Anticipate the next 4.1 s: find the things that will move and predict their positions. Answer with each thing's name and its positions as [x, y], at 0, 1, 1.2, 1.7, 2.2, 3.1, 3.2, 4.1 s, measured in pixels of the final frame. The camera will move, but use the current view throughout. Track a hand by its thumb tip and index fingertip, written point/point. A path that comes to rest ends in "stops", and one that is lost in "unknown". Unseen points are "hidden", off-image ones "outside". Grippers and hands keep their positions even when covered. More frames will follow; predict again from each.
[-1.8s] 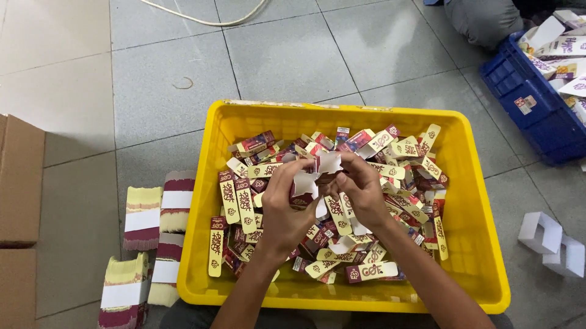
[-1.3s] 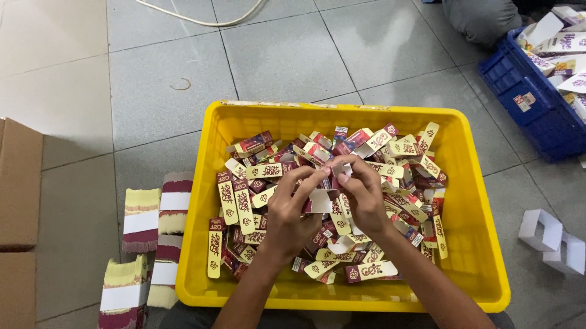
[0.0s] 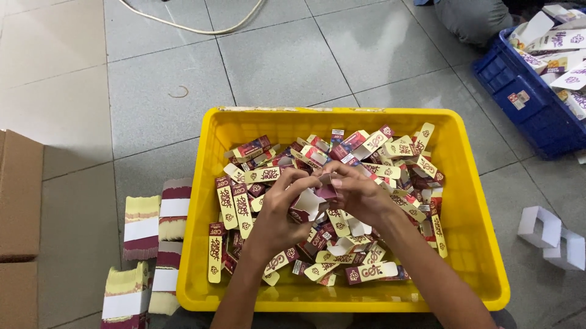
small maroon and cream carton: [326, 188] [327, 184] [325, 185] [322, 183] [321, 187] [324, 196] [323, 193] [322, 172]
small maroon and cream carton: [305, 207] [309, 203] [302, 202] [295, 191] [294, 192] [303, 195] [298, 192] [277, 183]
left hand: [310, 213]/[322, 185] [319, 212]/[325, 182] [328, 206]/[322, 182] [322, 202]/[309, 178] [321, 203]/[310, 179] [321, 211]/[316, 188] [318, 205]/[312, 184] [306, 193]/[304, 176]
right hand: [334, 178]/[323, 170] [328, 184]/[323, 172] [330, 179]/[326, 173] [330, 188]/[327, 173] [328, 188]/[325, 177] [331, 192]/[331, 194] [333, 191]/[327, 193] [332, 178]/[333, 174]

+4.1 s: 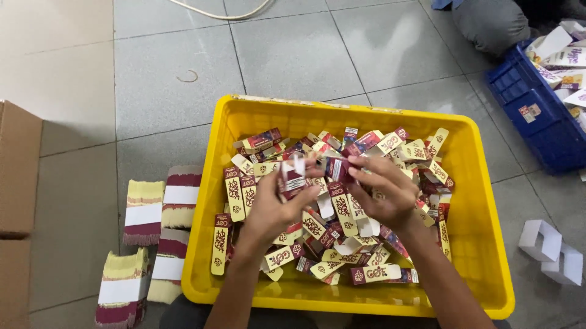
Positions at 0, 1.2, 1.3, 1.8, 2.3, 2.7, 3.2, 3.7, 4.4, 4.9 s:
small maroon and cream carton: [337, 170] [332, 192] [332, 193] [326, 190] [329, 187] [332, 185] [333, 186] [332, 193] [347, 184] hidden
small maroon and cream carton: [292, 177] [306, 189] [306, 189] [296, 185] [299, 184] [301, 182] [305, 185] [301, 190] [305, 192] [313, 183]
left hand: [322, 190]/[319, 172] [327, 203]/[327, 183] [326, 205]/[325, 186] [320, 198]/[319, 179] [327, 197]/[325, 169] [329, 194]/[324, 166] [335, 193]/[329, 170] [328, 204]/[329, 169] [334, 206]/[323, 169] [338, 209]/[317, 165]
right hand: [346, 177]/[349, 173] [342, 189]/[342, 191] [340, 192]/[344, 194] [334, 198]/[331, 193] [332, 195]/[333, 189] [332, 197]/[337, 183] [330, 195]/[335, 186] [329, 197]/[333, 195] [342, 192]/[355, 187] [329, 224]/[318, 213]

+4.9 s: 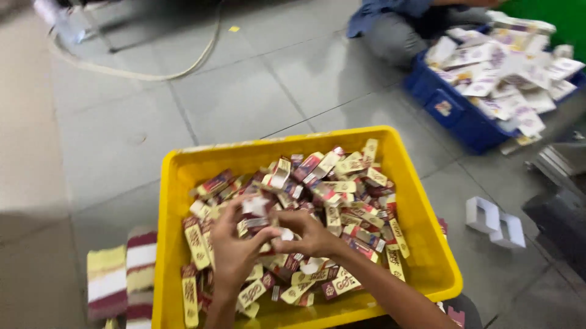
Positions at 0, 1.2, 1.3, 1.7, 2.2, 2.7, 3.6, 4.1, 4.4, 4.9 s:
small maroon and cream carton: [255, 214] [281, 212] [282, 212] [280, 211] [292, 215] [284, 220] [277, 216] stops
left hand: [282, 232]/[257, 198] [283, 219]/[277, 196] [285, 220]/[279, 196] [277, 223]/[276, 198] [281, 222]/[290, 205] [281, 224]/[286, 210] [280, 227]/[278, 199] [279, 228]/[274, 204] stops
right hand: [277, 248]/[270, 240] [290, 220]/[284, 202] [291, 218]/[284, 203] [296, 216]/[286, 207] [300, 211]/[298, 201] [296, 223]/[288, 217] [297, 218]/[292, 208] [299, 216]/[296, 210] [293, 214]/[292, 210] [293, 220]/[289, 214]

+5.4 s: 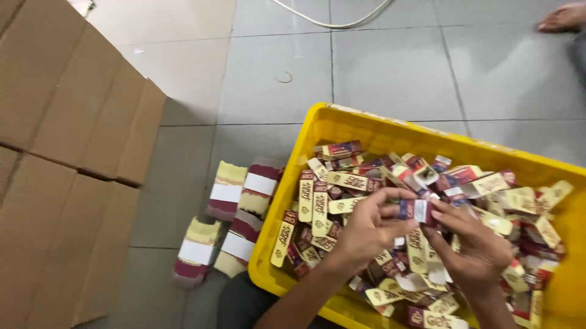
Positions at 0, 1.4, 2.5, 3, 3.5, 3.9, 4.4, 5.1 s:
small maroon and cream carton: [417, 211] [412, 305] hidden hidden hidden hidden hidden hidden
small maroon and cream carton: hidden hidden outside outside outside outside [442, 322] [433, 274]
left hand: [413, 226]/[413, 197] outside/[428, 290] outside outside outside outside outside/[441, 315] [427, 302]/[425, 268]
right hand: [427, 232]/[438, 218] [419, 308]/[428, 302] outside outside outside outside outside/[491, 324] [415, 290]/[442, 265]

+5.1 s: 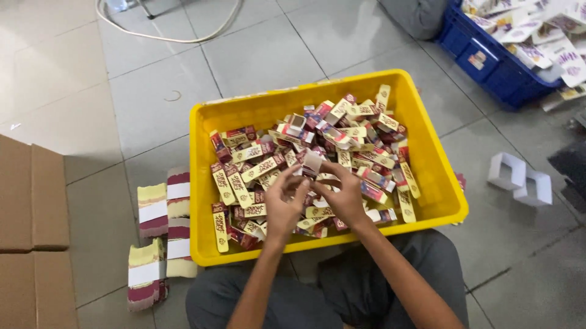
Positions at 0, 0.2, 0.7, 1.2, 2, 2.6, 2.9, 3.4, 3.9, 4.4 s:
small maroon and cream carton: [309, 167] [306, 171] [317, 179] [316, 184] [315, 185] [311, 190] stops
left hand: [307, 181]/[300, 163] [301, 177]/[299, 163] [315, 186]/[314, 166] [315, 186]/[317, 171] [315, 189]/[319, 175] [317, 196]/[316, 178] [318, 195]/[316, 179] [314, 190]/[313, 181] stops
right hand: [308, 185]/[318, 163] [307, 185]/[319, 165] [323, 183]/[321, 167] [321, 186]/[319, 174] [319, 189]/[318, 178] [319, 194]/[316, 183] [320, 193]/[317, 185] [317, 190]/[314, 185] [321, 196]/[317, 186] [322, 195]/[323, 187]

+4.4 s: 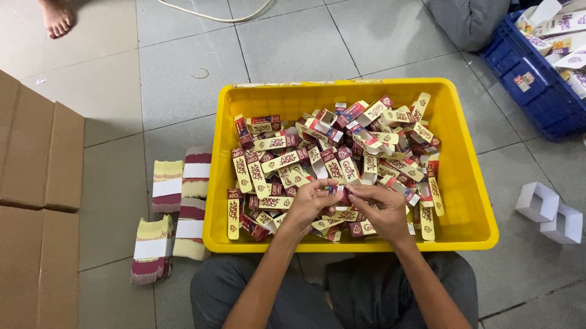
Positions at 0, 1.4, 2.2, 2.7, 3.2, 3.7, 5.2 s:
left hand: [342, 194]/[337, 183] [342, 194]/[338, 186] [343, 191]/[339, 182] [345, 188]/[342, 176] [344, 195]/[347, 177] [342, 196]/[346, 179] [310, 182]/[309, 175]
right hand: [351, 199]/[353, 191] [346, 203]/[348, 198] [349, 200]/[351, 190] [350, 200]/[355, 192] [350, 201]/[353, 194] [347, 202]/[347, 196] [539, 211]/[545, 205]

